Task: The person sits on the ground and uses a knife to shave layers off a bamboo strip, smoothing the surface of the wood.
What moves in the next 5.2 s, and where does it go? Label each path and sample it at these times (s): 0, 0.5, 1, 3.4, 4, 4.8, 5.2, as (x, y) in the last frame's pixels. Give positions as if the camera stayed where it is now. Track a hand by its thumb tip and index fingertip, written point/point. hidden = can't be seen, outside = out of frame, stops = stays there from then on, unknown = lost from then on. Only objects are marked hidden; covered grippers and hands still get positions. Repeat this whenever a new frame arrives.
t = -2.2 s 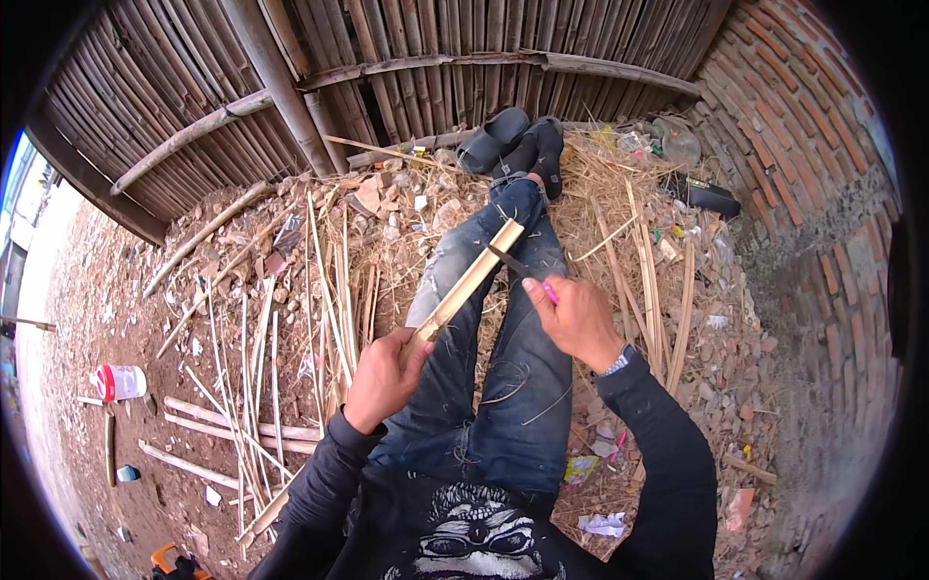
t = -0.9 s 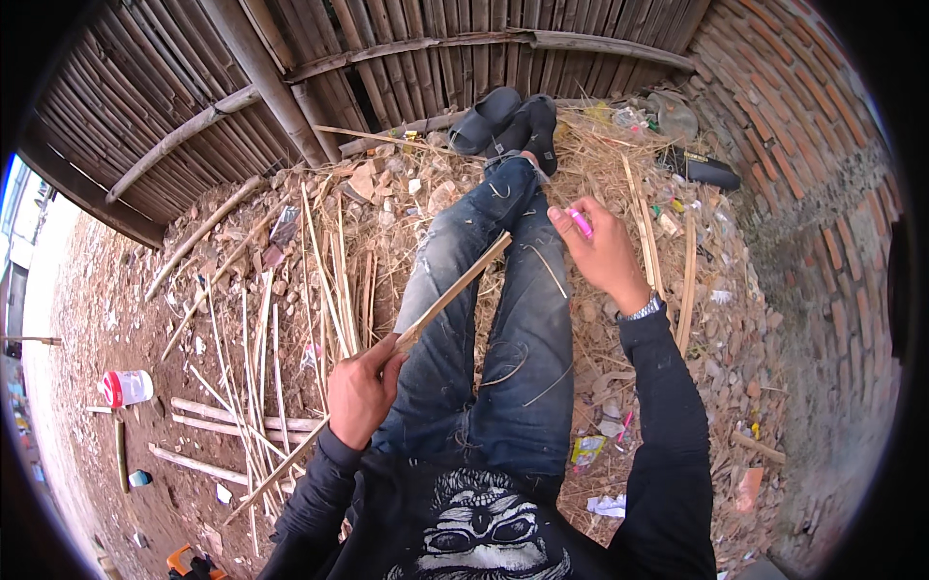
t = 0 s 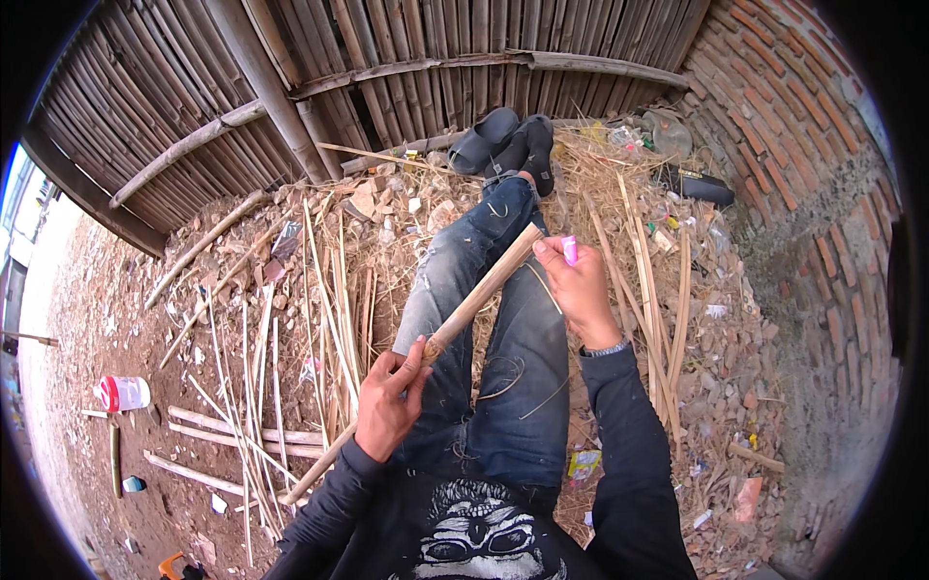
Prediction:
long split bamboo strip: (436, 345) (433, 342) (405, 299) (420, 363) (433, 360) (432, 333) (428, 334)
knife with pink handle: (566, 235) (564, 236) (522, 279) (497, 251) (504, 244) (478, 262) (425, 330)
left hand: (422, 372)/(422, 337) (424, 369)/(422, 337) (406, 329)/(397, 304) (402, 362)/(439, 363) (418, 351)/(449, 356) (416, 343)/(425, 334) (414, 338)/(428, 337)
right hand: (535, 247)/(534, 259) (533, 245)/(535, 254) (500, 303)/(507, 310) (508, 261)/(518, 275) (510, 259)/(515, 279) (497, 263)/(502, 284) (452, 319)/(462, 335)

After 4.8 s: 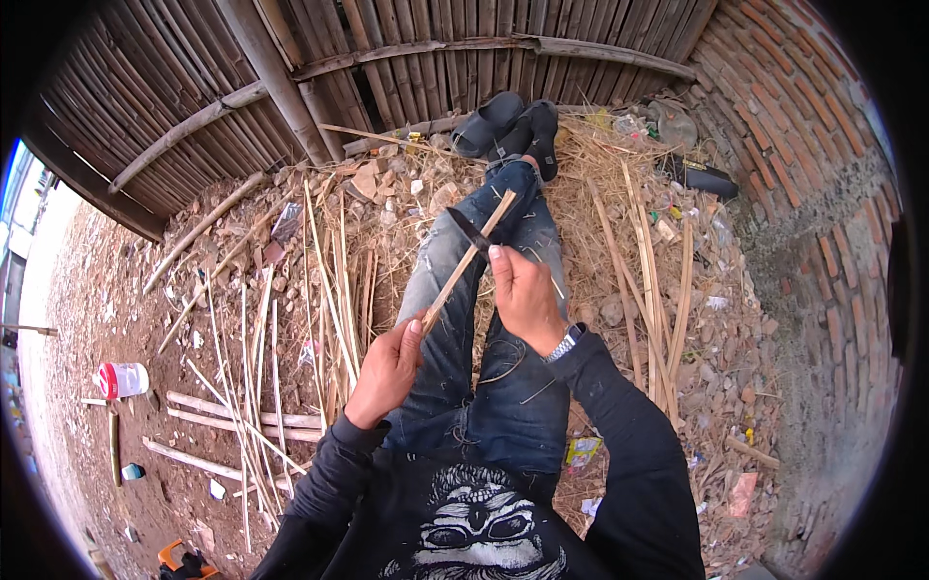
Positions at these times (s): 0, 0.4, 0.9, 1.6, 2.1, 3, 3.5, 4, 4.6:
long split bamboo strip: (433, 315) (428, 317) (434, 328) (441, 321) (441, 306) (424, 339) stops
knife with pink handle: (480, 244) (426, 312) (453, 284) (477, 278) (451, 299) (470, 293) (509, 247) (480, 288) (473, 288)
left hand: (417, 325)/(426, 316) (415, 320)/(429, 319) (418, 321)/(454, 331) (426, 325)/(449, 320) (423, 316)/(427, 314) (402, 336)/(437, 349) (410, 344)/(425, 345) (398, 339)/(423, 345) (401, 339)/(428, 345)
right hand: (500, 245)/(504, 266) (454, 301)/(464, 317) (478, 281)/(486, 302) (464, 292)/(476, 318) (448, 320)/(464, 323) (477, 299)/(504, 307) (500, 268)/(524, 286) (488, 295)/(507, 310) (478, 288)/(509, 312)

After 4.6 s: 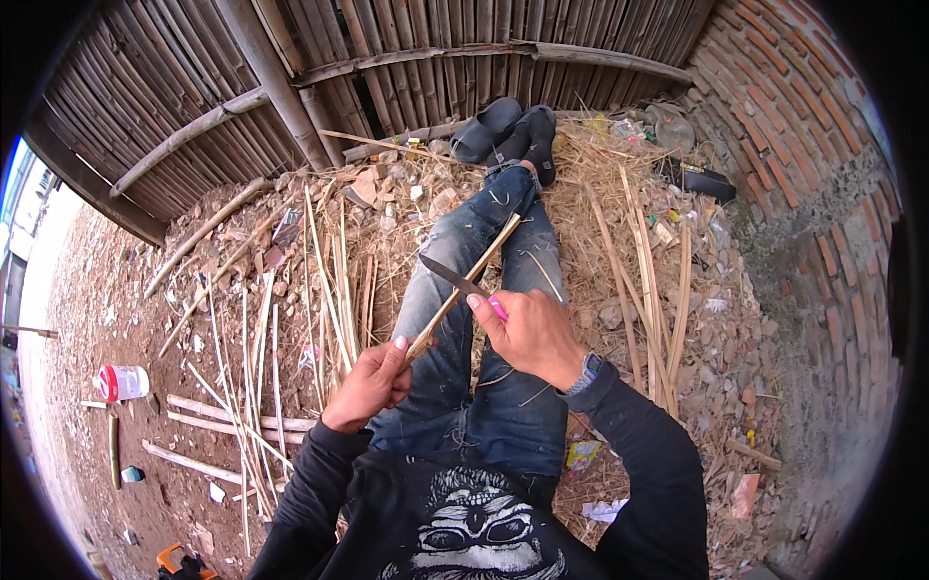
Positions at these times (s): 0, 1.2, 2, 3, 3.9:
knife with pink handle: (473, 290) (515, 233) (481, 255) (471, 297) (513, 219)
left hand: (401, 340)/(428, 347) (402, 346)/(435, 357) (409, 329)/(447, 341) (408, 335)/(441, 337) (425, 348)/(444, 341)
right hand: (478, 290)/(508, 314) (511, 238)/(522, 260) (490, 267)/(499, 293) (481, 295)/(486, 342) (482, 233)/(503, 259)

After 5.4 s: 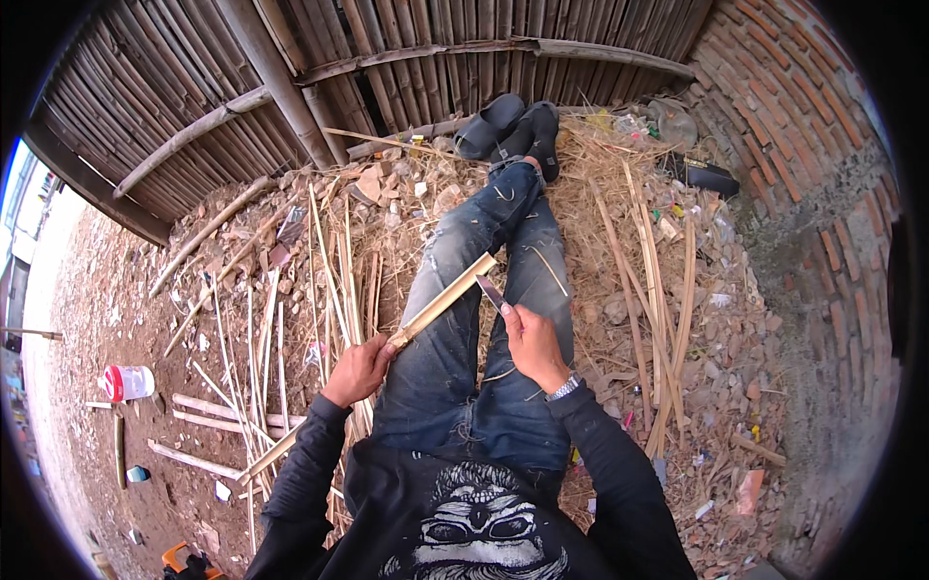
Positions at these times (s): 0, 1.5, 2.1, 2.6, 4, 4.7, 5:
long split bamboo strip: (402, 338) (420, 323) (418, 326) (424, 325) (369, 368) (370, 368) (378, 363)
knife with pink handle: (498, 300) (501, 304) (487, 311) (466, 336) (482, 318) (485, 316) (458, 339)
left hand: (393, 348)/(386, 354) (411, 331)/(401, 337) (410, 334)/(397, 343) (413, 331)/(404, 343) (362, 375)/(350, 384) (363, 374)/(352, 385) (368, 372)/(359, 384)
right hand: (506, 307)/(513, 324) (503, 314)/(505, 332) (494, 317)/(500, 332) (477, 336)/(487, 353) (488, 322)/(496, 338) (489, 321)/(496, 335) (475, 332)/(484, 347)

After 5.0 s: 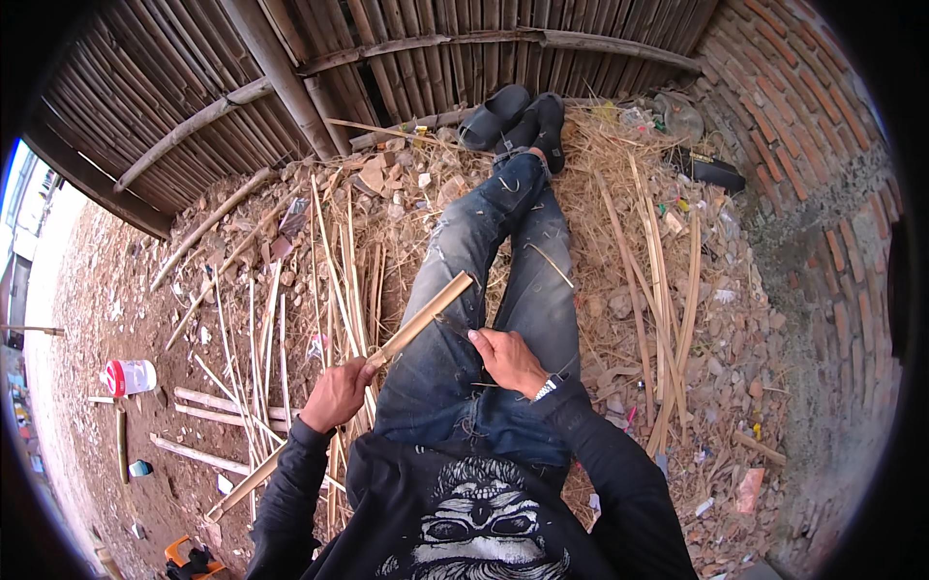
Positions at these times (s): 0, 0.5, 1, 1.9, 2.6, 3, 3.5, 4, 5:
long split bamboo strip: (380, 357) (401, 346) (422, 326) (413, 315) (429, 343) (385, 241) (525, 244) (505, 267) (506, 276)
knife with pink handle: (462, 332) (478, 316) (462, 337) (469, 346) (517, 312) (532, 276) (509, 298) (491, 332) (488, 332)
left hand: (370, 366)/(361, 378) (389, 355)/(380, 365) (413, 335)/(402, 349) (408, 326)/(399, 340) (420, 349)/(405, 355) (397, 289)/(387, 268) (428, 355)/(437, 365) (399, 346)/(403, 364) (406, 347)/(406, 370)
right hand: (479, 325)/(488, 341) (483, 320)/(490, 336) (475, 336)/(485, 353) (461, 352)/(475, 353) (493, 312)/(513, 312) (486, 303)/(512, 308) (476, 320)/(503, 330) (494, 339)/(495, 348) (491, 337)/(498, 351)

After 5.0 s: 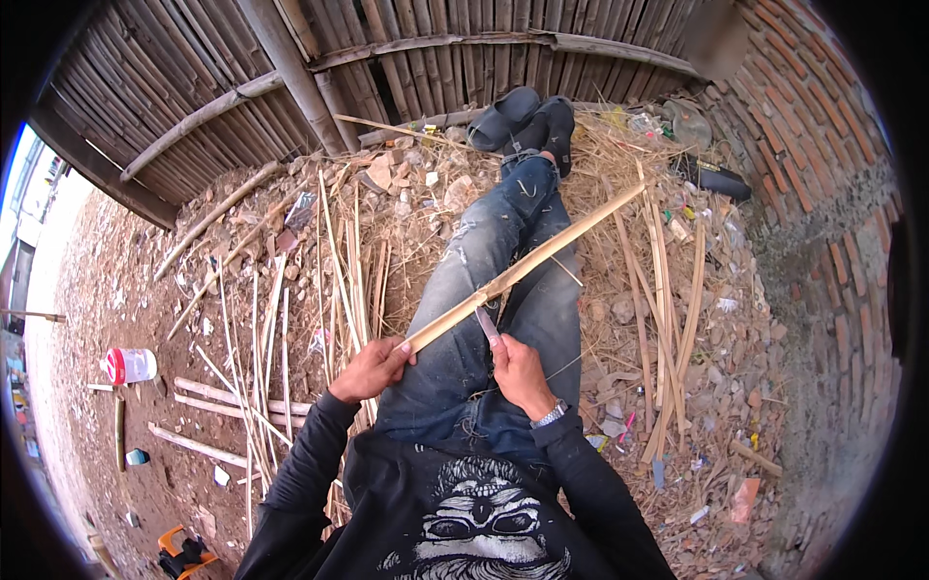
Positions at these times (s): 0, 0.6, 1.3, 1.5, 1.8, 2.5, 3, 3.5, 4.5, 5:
long split bamboo strip: (511, 277) (513, 269) (516, 265) (513, 269) (514, 271) (516, 259) (510, 271) (521, 233) (502, 197) (505, 200)
knife with pink handle: (491, 332) (480, 335) (475, 344) (490, 329) (471, 342) (473, 345) (486, 340) (485, 314) (451, 347) (456, 345)
left hand: (409, 344)/(408, 367) (418, 344)/(412, 365) (415, 344)/(412, 367) (412, 348)/(408, 369) (412, 351)/(406, 371) (415, 345)/(412, 366) (410, 358)/(406, 370) (413, 306)/(413, 299) (497, 200)/(501, 215) (502, 205)/(506, 220)
right hand: (494, 337)/(500, 351) (485, 342)/(491, 356) (473, 358)/(479, 374) (493, 338)/(497, 352) (476, 349)/(483, 361) (475, 354)/(481, 373) (480, 351)/(484, 361) (456, 322)/(466, 330) (457, 350)/(471, 369) (463, 348)/(476, 368)

